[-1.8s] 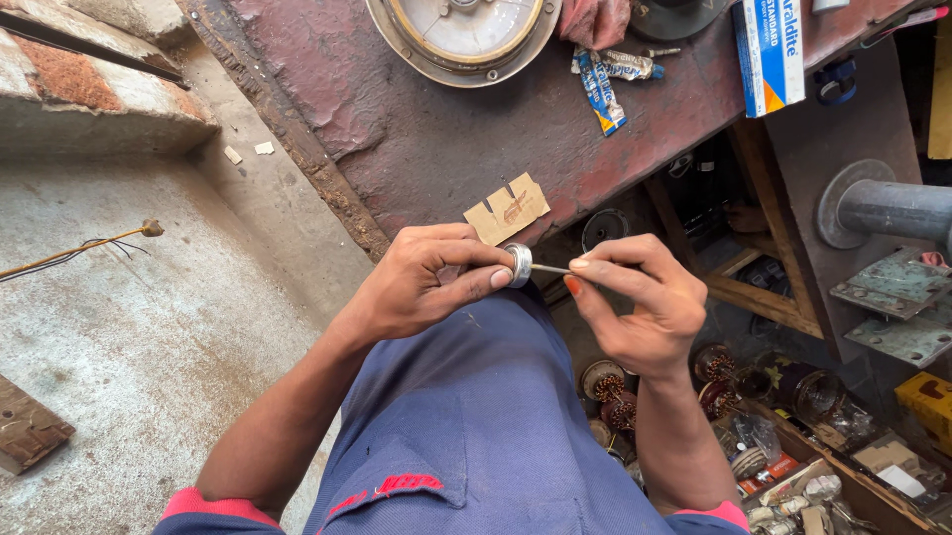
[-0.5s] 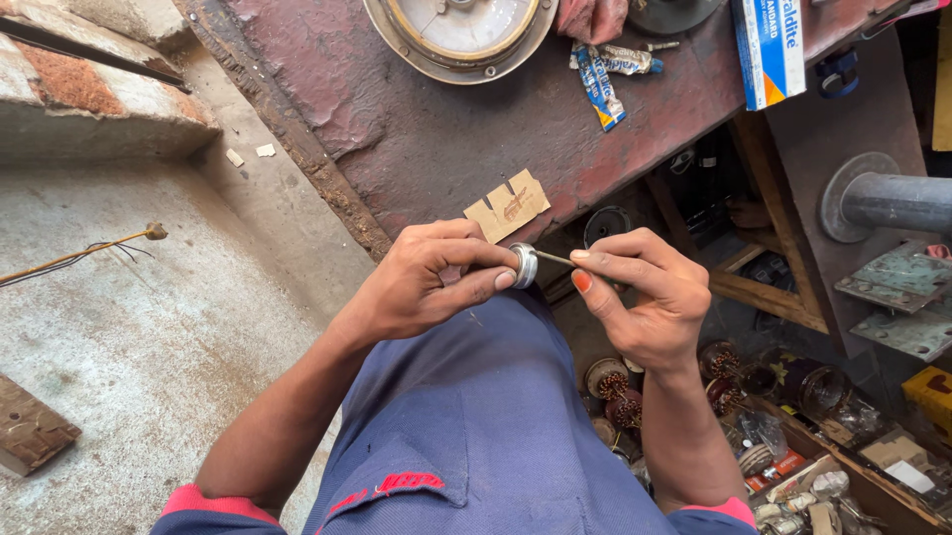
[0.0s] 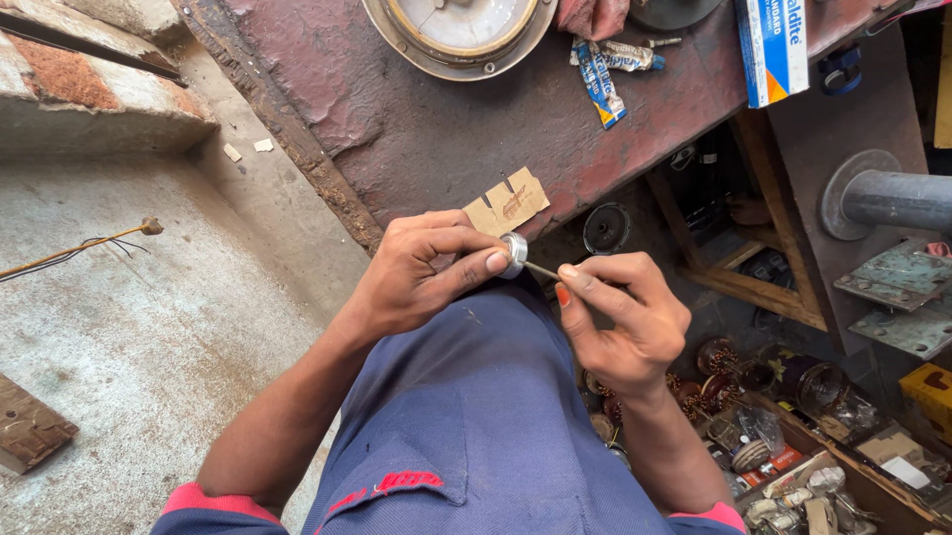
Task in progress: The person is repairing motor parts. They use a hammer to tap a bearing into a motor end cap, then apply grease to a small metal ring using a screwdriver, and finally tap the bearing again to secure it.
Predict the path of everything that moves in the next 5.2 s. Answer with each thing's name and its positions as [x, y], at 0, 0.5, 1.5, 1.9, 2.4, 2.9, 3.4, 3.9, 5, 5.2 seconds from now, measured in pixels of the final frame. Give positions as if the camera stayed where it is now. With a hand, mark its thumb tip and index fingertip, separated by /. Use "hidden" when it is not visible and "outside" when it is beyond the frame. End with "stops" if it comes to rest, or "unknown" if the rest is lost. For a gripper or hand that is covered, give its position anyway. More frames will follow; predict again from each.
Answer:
green-handled screwdriver: [574, 282] [587, 267] [569, 293] [580, 268] [575, 278] [563, 295] [576, 278] [571, 280] [574, 272] [568, 279]
left hand: [501, 264]/[504, 250] [499, 273]/[509, 256] [495, 259]/[500, 249] [503, 283]/[513, 265] [502, 268]/[508, 256] [496, 256]/[497, 247] [496, 281]/[506, 263] [500, 271]/[507, 259] [496, 266]/[504, 255] [493, 254]/[497, 250]
right hand: [559, 284]/[569, 266] [575, 264]/[586, 253] [557, 282]/[556, 275] [572, 269]/[578, 251] [562, 280]/[570, 260] [546, 289]/[551, 274] [569, 273]/[573, 258] [560, 281]/[567, 261] [562, 273]/[567, 252] [554, 277]/[561, 258]

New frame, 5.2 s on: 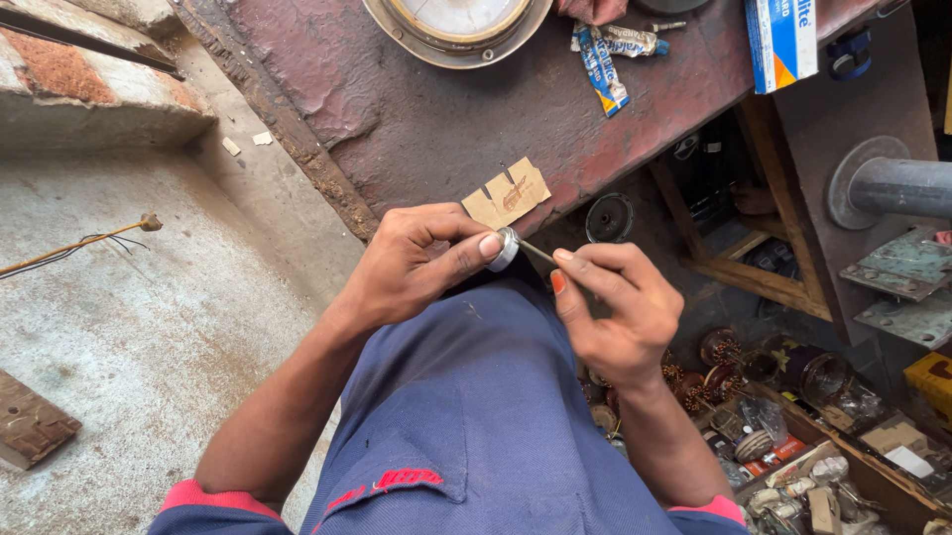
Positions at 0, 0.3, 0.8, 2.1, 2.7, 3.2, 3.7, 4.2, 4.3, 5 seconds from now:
small steel bearing: [504, 248] [495, 245] [436, 183] [445, 178] [426, 161] [430, 170] [397, 157] [651, 251] [678, 255] [622, 227]
green-handled screwdriver: [571, 272] [553, 285] [568, 188] [566, 164] [566, 164] [566, 164] [566, 164] [566, 164] [566, 164] hidden
left hand: [494, 247]/[498, 243] [488, 234]/[485, 240] [416, 178]/[433, 197] [431, 191]/[443, 182] [421, 195]/[422, 162] [420, 198]/[426, 170] [385, 185]/[402, 158] [639, 256]/[651, 258] [671, 259]/[679, 261] [604, 229]/[602, 227]
right hand: [557, 270]/[563, 251] [541, 273]/[541, 270] [572, 192]/[566, 179] [573, 270]/[588, 252] [551, 324]/[558, 309] [556, 310]/[560, 297] [561, 311]/[565, 300] [570, 334]/[569, 328] [572, 336]/[572, 332] [557, 295]/[557, 290]

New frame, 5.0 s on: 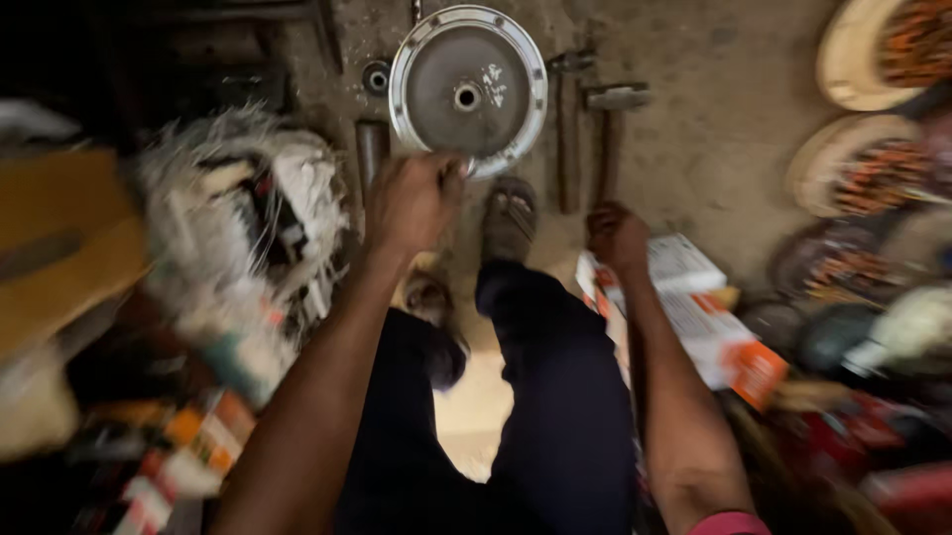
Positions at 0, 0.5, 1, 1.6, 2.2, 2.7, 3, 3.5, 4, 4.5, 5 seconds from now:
small steel bearing: [334, 347] [477, 90] [469, 97] stops
ball-peen hammer with wooden handle: [567, 131] [567, 131] [575, 120] [583, 112] [545, 155] [526, 157] [529, 154] [520, 165] [526, 150] [520, 150] [529, 158]
left hand: [457, 174]/[458, 164] [460, 104]/[461, 98] [451, 83]/[437, 50] [444, 89]/[435, 44] [450, 76]/[431, 39] stops
right hand: [599, 224]/[593, 215] [605, 180]/[630, 166] [556, 160]/[586, 140] [565, 164]/[577, 154] [519, 231]/[536, 220] [517, 227]/[537, 208] [518, 220]/[538, 192] [523, 231]/[542, 204] [523, 222]/[547, 196] [518, 224]/[542, 201] [519, 226]/[547, 213]

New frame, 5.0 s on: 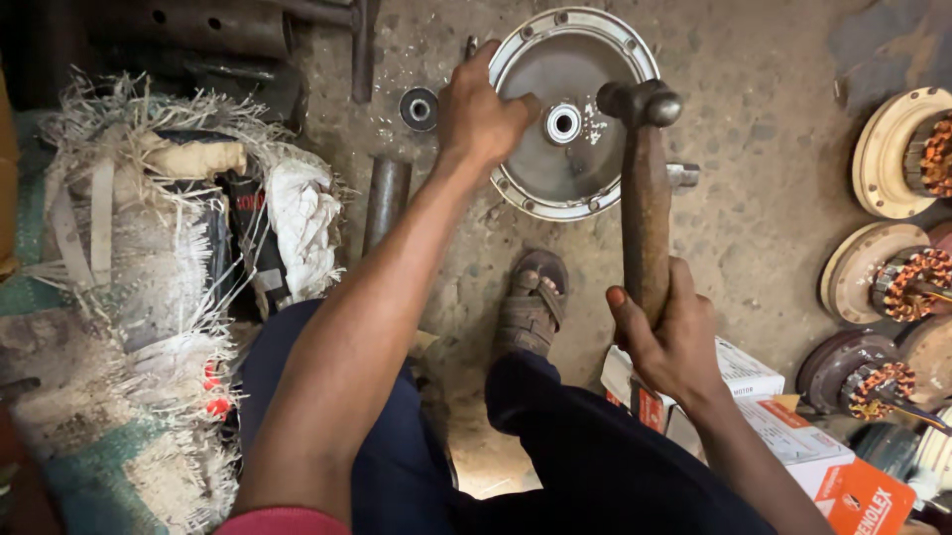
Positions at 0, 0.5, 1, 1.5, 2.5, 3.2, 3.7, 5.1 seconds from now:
round motor end cap with white markings: [567, 114] [562, 118] [549, 120] [533, 122] hidden hidden hidden hidden
ball-peen hammer with wooden handle: [646, 201] [606, 209] [623, 203] [598, 218] hidden [589, 227] stops
right hand: [615, 292]/[644, 279] [603, 292]/[630, 268] [613, 277]/[624, 264] [591, 243]/[624, 226] unknown

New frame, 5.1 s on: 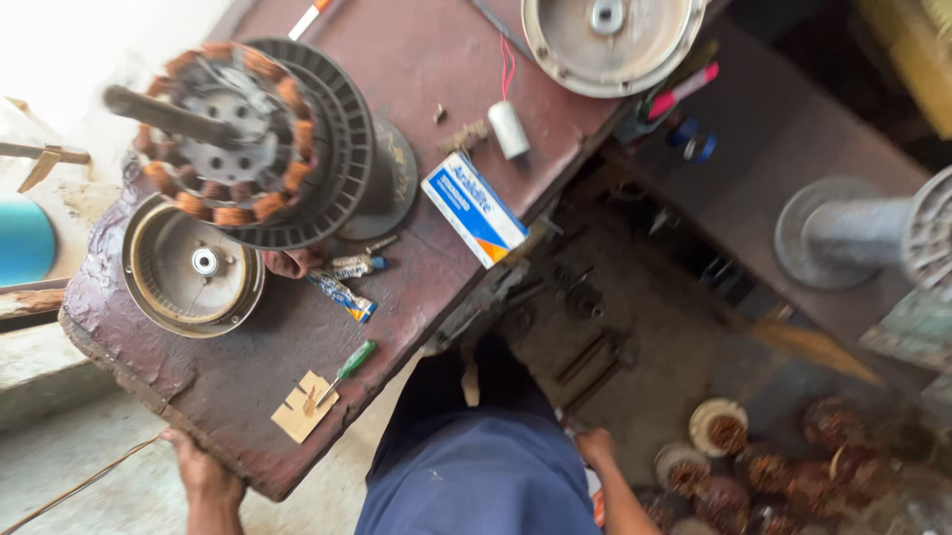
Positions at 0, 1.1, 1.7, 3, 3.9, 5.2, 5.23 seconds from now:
left hand: [162, 428]/[198, 394] [157, 434]/[191, 401] [149, 438]/[184, 406] [142, 436]/[184, 406] [163, 427]/[191, 400] [172, 417]/[203, 385] [172, 417]/[204, 383]
right hand: [556, 402]/[558, 407] [508, 280]/[509, 276] [478, 284]/[479, 280] [449, 257]/[462, 236] [402, 247]/[404, 227] [492, 275]/[493, 257] [498, 281]/[499, 262]

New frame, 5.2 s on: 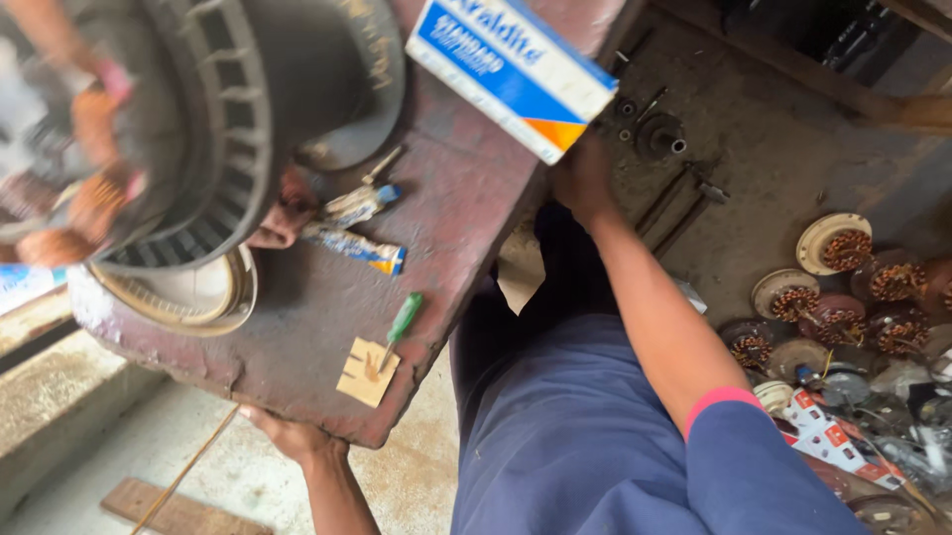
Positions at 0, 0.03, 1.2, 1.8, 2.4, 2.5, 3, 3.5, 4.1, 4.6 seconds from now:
brass-coloured rotor ring: [167, 279] [167, 279] [167, 279] [153, 268] [120, 275] [58, 295] [202, 450] [214, 475] [214, 440] [226, 434]
left hand: [240, 413]/[261, 364] [240, 413]/[262, 362] [173, 313]/[150, 297] [217, 321]/[176, 303] [157, 302]/[172, 300] [42, 336]/[104, 328] [169, 467]/[216, 476] [185, 506]/[172, 463] [184, 470]/[181, 422] [195, 460]/[190, 416]
right hand: [546, 157]/[544, 132] [556, 163]/[553, 136] [569, 296]/[576, 258] [560, 384]/[562, 358] [555, 380]/[563, 356] [549, 387]/[558, 362] [286, 489]/[261, 480] [321, 431]/[326, 436] [315, 425]/[315, 428] [296, 451]/[295, 448]

